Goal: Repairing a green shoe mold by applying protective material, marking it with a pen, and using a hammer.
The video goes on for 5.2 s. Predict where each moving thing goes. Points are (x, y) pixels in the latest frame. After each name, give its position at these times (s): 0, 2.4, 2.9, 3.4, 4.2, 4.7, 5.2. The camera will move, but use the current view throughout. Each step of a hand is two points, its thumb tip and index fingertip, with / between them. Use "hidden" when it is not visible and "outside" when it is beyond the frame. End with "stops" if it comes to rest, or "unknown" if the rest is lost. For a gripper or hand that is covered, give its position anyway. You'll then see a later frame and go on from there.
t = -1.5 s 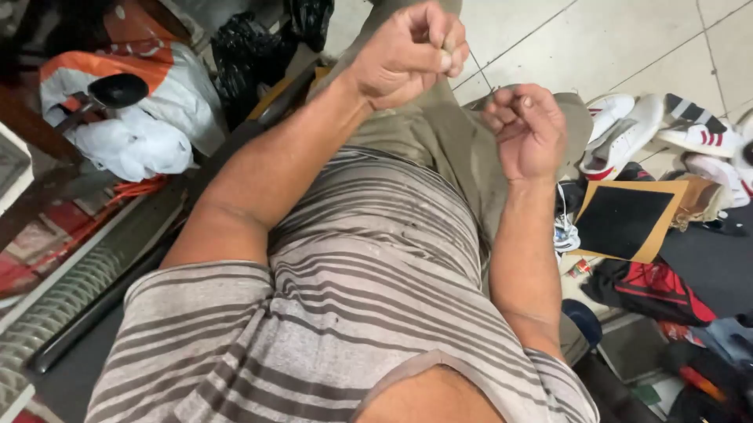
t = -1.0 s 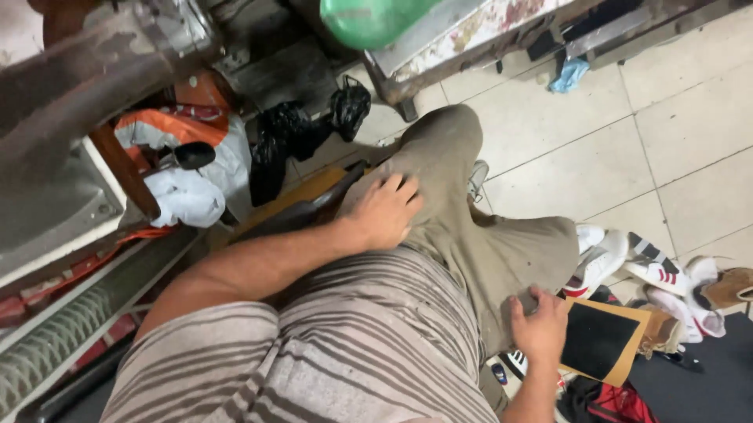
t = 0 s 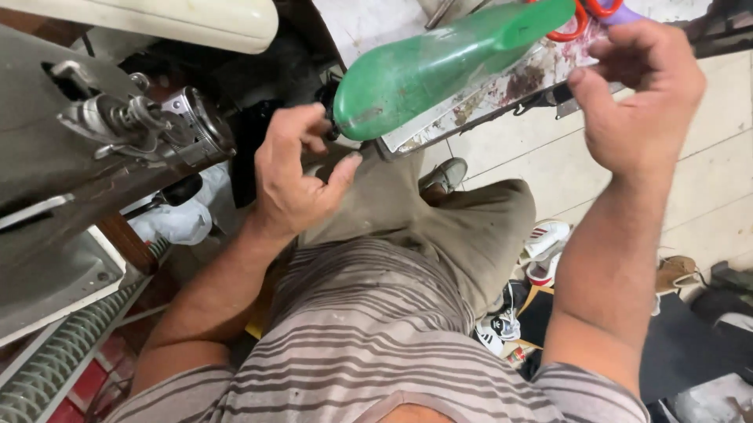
strip of clear tape: hidden hidden hidden (576, 132) (488, 103) (524, 68) (527, 60)
left hand: (354, 155)/(322, 115) (361, 125)/(333, 61) (349, 163)/(298, 106) (482, 207)/(441, 135) (450, 136)/(453, 101) (460, 91)/(439, 40) (448, 73)/(419, 49)
right hand: (578, 68)/(611, 37) (597, 27)/(591, 31) unknown

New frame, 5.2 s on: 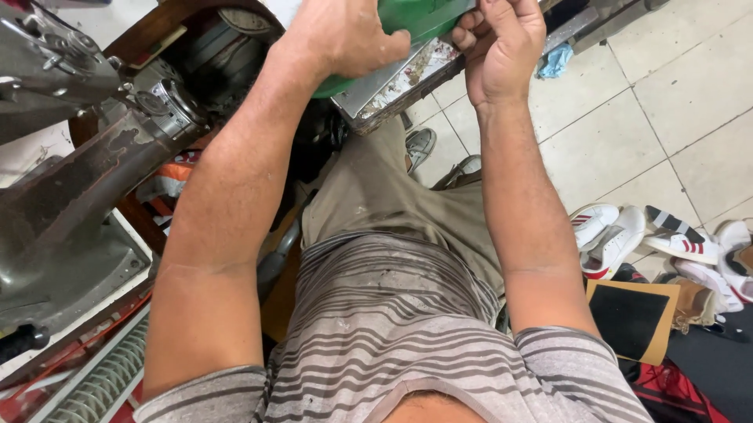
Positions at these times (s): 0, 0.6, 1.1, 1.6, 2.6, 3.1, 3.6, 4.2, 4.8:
green plastic shoe mold: (400, 26) (415, 58) (428, 138) (457, 216) (447, 224) stops
strip of clear tape: (473, 6) hidden hidden hidden (458, 224) (462, 223) (467, 224) (468, 222) (463, 226)
left hand: (401, 34)/(371, 19) (399, 79)/(427, 25) (441, 180)/(455, 132) (451, 219)/(468, 201) (454, 207)/(447, 206) (448, 224)/(456, 217) (452, 225)/(459, 210) (447, 212)/(431, 202) (447, 224)/(453, 217)
right hand: outside (507, 19)/(543, 16) (504, 187)/(527, 153) (500, 218)/(519, 206) (476, 220)/(493, 206) (479, 219)/(493, 206) (482, 218)/(498, 203) stops

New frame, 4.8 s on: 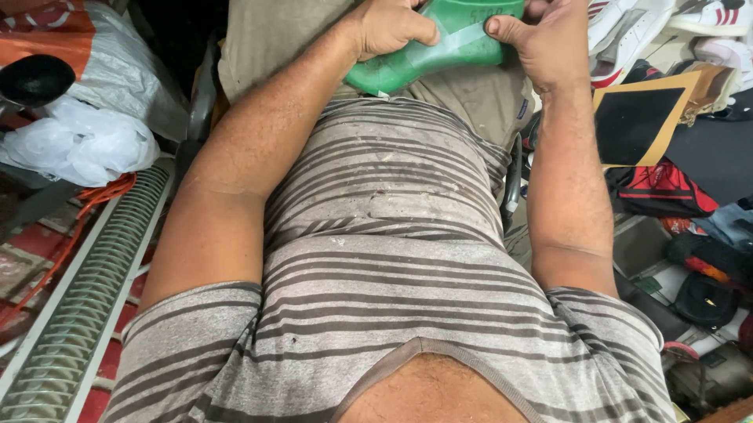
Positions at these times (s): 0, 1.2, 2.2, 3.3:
green plastic shoe mold: (441, 43) (449, 41) (419, 101) (440, 41)
left hand: (434, 41)/(441, 28) (454, 48)/(452, 14) (440, 116)/(436, 97) (441, 43)/outside
right hand: (483, 20)/outside (477, 28)/(517, 7) (460, 148)/(482, 132) (472, 21)/outside

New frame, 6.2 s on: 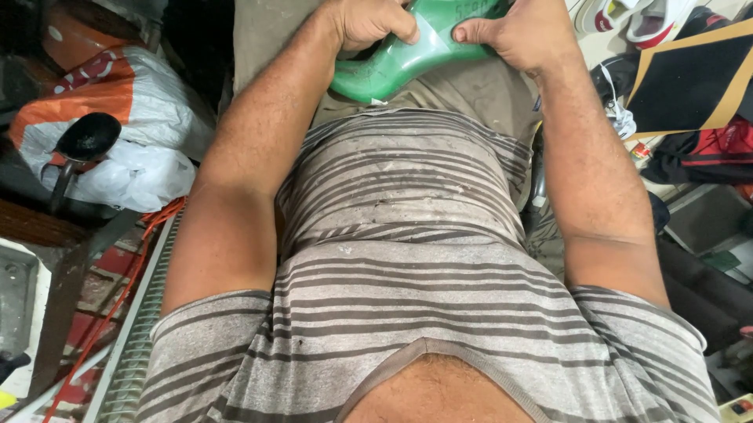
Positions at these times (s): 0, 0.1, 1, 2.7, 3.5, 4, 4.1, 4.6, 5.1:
green plastic shoe mold: (418, 45) (418, 46) (423, 52) (439, 29) (436, 2) outside (430, 19) (425, 40) (424, 50)
left hand: (415, 42)/(427, 29) (415, 41)/(426, 32) (439, 44)/outside (444, 20)/outside outside outside outside (432, 13)/outside (419, 22)/outside

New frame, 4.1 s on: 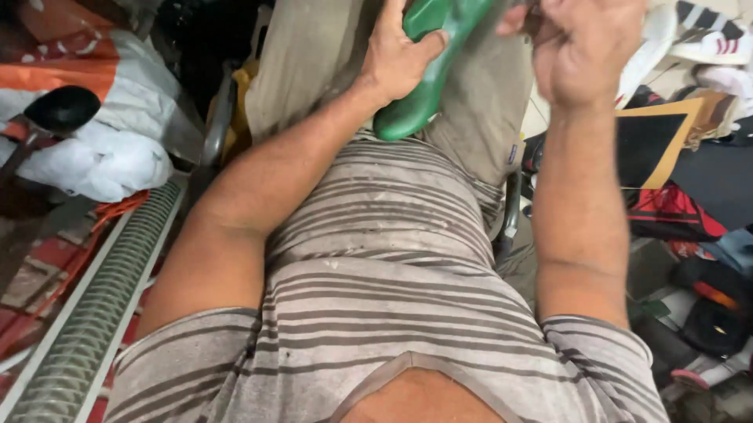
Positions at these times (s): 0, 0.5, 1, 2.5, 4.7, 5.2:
green plastic shoe mold: (431, 59) (428, 75) (427, 82) (420, 80) hidden hidden
silver metal pen: outside (508, 47) (494, 49) (468, 29) hidden hidden
left hand: (441, 34)/outside (437, 53)/(448, 29) (426, 58)/(433, 37) (419, 36)/(435, 18) unknown
right hand: (545, 0)/outside (495, 47)/(500, 39) (477, 49)/(481, 43) (452, 40)/(450, 34) unknown

